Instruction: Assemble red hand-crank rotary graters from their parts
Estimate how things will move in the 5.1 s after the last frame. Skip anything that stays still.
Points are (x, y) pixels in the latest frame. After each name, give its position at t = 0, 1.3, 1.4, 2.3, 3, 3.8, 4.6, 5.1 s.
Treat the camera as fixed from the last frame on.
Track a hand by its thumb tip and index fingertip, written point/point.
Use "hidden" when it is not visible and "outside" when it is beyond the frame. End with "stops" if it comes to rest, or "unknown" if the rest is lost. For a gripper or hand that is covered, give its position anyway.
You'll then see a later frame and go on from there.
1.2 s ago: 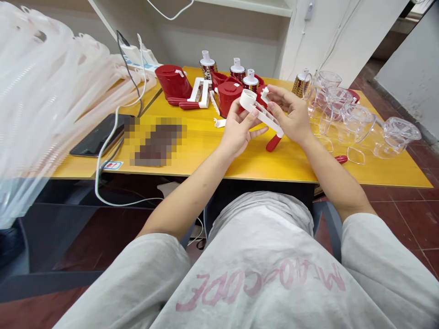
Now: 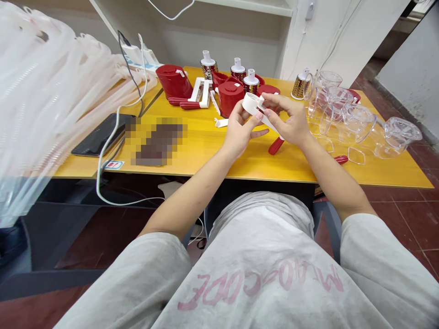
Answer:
white crank handle with red knob: (266, 119) (266, 121) (266, 121) (264, 119) (259, 113) (255, 110) (252, 107) (251, 114)
white plastic crank cover strip: (270, 111) (270, 116) (270, 116) (268, 117) (264, 108) (258, 106) (261, 109) (257, 119)
left hand: (262, 113)/(255, 103) (259, 110)/(255, 103) (258, 110)/(256, 103) (258, 116)/(257, 107) (250, 106)/(248, 102) (260, 120)/(249, 106) (252, 109)/(244, 93) (254, 109)/(246, 105)
right hand: (264, 113)/(257, 96) (260, 114)/(253, 100) (260, 114)/(254, 99) (257, 123)/(250, 106) (255, 123)/(253, 105) (262, 122)/(255, 109) (254, 123)/(255, 102) (253, 128)/(258, 115)

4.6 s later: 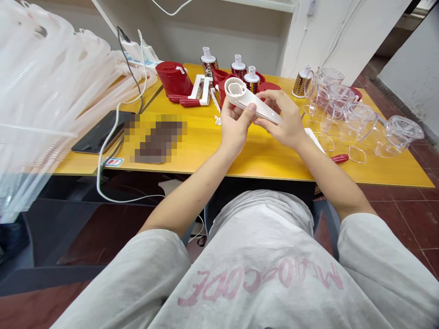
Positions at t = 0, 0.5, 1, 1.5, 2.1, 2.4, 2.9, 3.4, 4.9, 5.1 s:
white plastic crank cover strip: (261, 107) (257, 117) (257, 117) (257, 114) (259, 111) (258, 111) (253, 108) (253, 110) stops
left hand: (252, 107)/(245, 90) (254, 107)/(246, 102) (254, 110)/(249, 103) (257, 108)/(250, 101) (260, 117)/(249, 111) (259, 115)/(249, 110) (255, 110)/(252, 104) (256, 113)/(253, 104) (259, 113)/(259, 107) (260, 112)/(260, 110)
right hand: (254, 120)/(255, 99) (253, 125)/(258, 113) (250, 126)/(260, 121) (254, 119)/(259, 118) (256, 118)/(262, 118) (252, 118)/(259, 118) (253, 118)/(254, 120) (250, 118)/(250, 121) stops

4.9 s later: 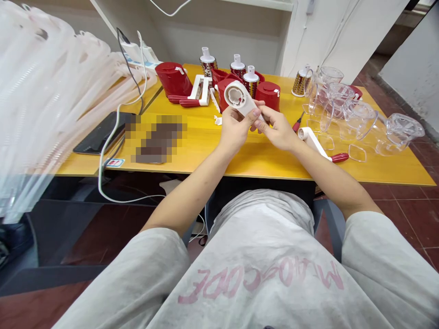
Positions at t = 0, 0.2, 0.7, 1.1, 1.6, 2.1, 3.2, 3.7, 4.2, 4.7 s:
white crank handle with red knob: (248, 106) (248, 106) (254, 109) (255, 104) (256, 113) (256, 118) (289, 136) (294, 152) stops
white plastic crank cover strip: (254, 111) (254, 112) (261, 114) (263, 106) (260, 111) (258, 116) hidden hidden hidden hidden
white plastic crank cover strip: (218, 121) (218, 121) (218, 121) hidden hidden hidden (237, 121) (252, 117) (261, 113) (262, 113)
left hand: (258, 112)/(258, 106) (259, 112)/(259, 110) (255, 105)/(258, 101) (242, 96)/(243, 95) (262, 123)/(249, 110) (263, 124)/(251, 119) (234, 131)/(231, 123) (254, 131)/(245, 120) (248, 111)/(240, 102) (237, 114)/(223, 91)
right hand: (252, 122)/(251, 120) (249, 119)/(248, 119) (263, 107)/(248, 111) (259, 115)/(257, 100) (258, 117)/(262, 112) (259, 122)/(263, 120) (280, 127)/(279, 116) (254, 124)/(259, 114) (253, 114)/(262, 114) (254, 109)/(259, 115)

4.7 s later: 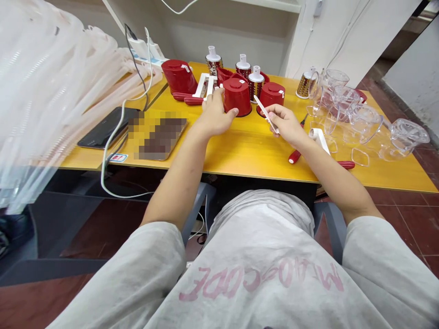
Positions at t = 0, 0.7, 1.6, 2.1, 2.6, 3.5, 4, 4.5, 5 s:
white plastic crank cover strip: (266, 114) (264, 119) (280, 94) (278, 96) (270, 103) (278, 110) stops
white crank handle with red knob: (209, 89) (210, 91) (242, 76) (262, 105) (265, 105) (270, 108) stops
left hand: (240, 114)/(227, 91) (227, 99)/(202, 93) (251, 70)/(252, 77) (277, 95)/(266, 94) (274, 98)/(269, 92) (277, 103)/(271, 87) (277, 103)/(271, 90) (278, 105)/(271, 88) (270, 109)/(270, 89)
right hand: (259, 110)/(263, 115) (255, 119)/(259, 118) (276, 99)/(268, 93) (278, 103)/(267, 90) (277, 99)/(266, 105) (271, 104)/(270, 99) (271, 103)/(268, 98) (270, 104)/(271, 96) (269, 109)/(269, 91)

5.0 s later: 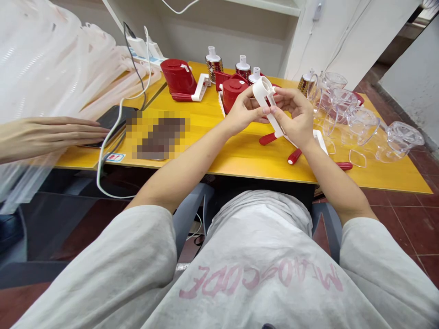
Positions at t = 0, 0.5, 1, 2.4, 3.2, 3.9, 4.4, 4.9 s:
white plastic crank cover strip: (276, 109) (277, 111) (278, 116) (276, 111) (265, 104) (270, 109) stops
white crank handle with red knob: (270, 110) (270, 112) (271, 116) (270, 109) (260, 97) (265, 101) stops
left hand: (270, 110)/(270, 90) (273, 116)/(269, 94) (275, 115)/(271, 97) (273, 104)/(274, 92) (267, 92)/(260, 92) (273, 100)/(265, 99) (274, 104)/(272, 103) (275, 100)/(269, 103)
right hand: (270, 109)/(270, 92) (268, 107)/(272, 95) (276, 98)/(271, 97) (279, 92)/(279, 84) (264, 108)/(270, 120) (267, 105)/(273, 121) (260, 112)/(268, 120) (263, 106)/(271, 119)

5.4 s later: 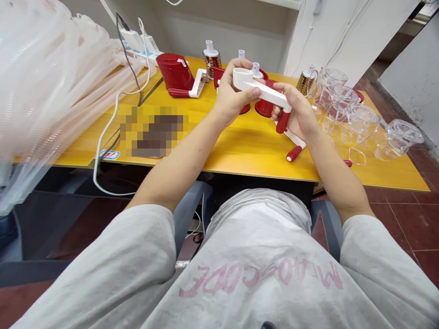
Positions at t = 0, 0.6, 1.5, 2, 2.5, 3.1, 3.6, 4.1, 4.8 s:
white plastic crank cover strip: (268, 90) (269, 100) (269, 107) (266, 112) (267, 111) hidden hidden hidden hidden
white crank handle with red knob: (263, 92) (266, 103) (265, 109) (263, 114) (264, 114) (267, 105) (269, 128) (275, 127) (275, 129)
white crank handle with red knob: (197, 84) (197, 84) (197, 84) (197, 84) (197, 84) (197, 84) (197, 84) (200, 77) (206, 94)
left hand: (264, 86)/(255, 72) (266, 112)/(263, 106) (268, 113)/(260, 110) (269, 122)/(263, 112) (269, 120)/(265, 116) (267, 98)/(260, 89) (264, 120)/(259, 119) (203, 79)/(193, 68) (229, 94)/(211, 98)
right hand: (283, 81)/(273, 92) (265, 107)/(272, 97) (265, 112)/(269, 99) (264, 117)/(265, 121) (264, 114)/(268, 122) (269, 98)/(266, 106) (273, 132)/(276, 133) (275, 129)/(274, 118) (267, 125)/(265, 124)

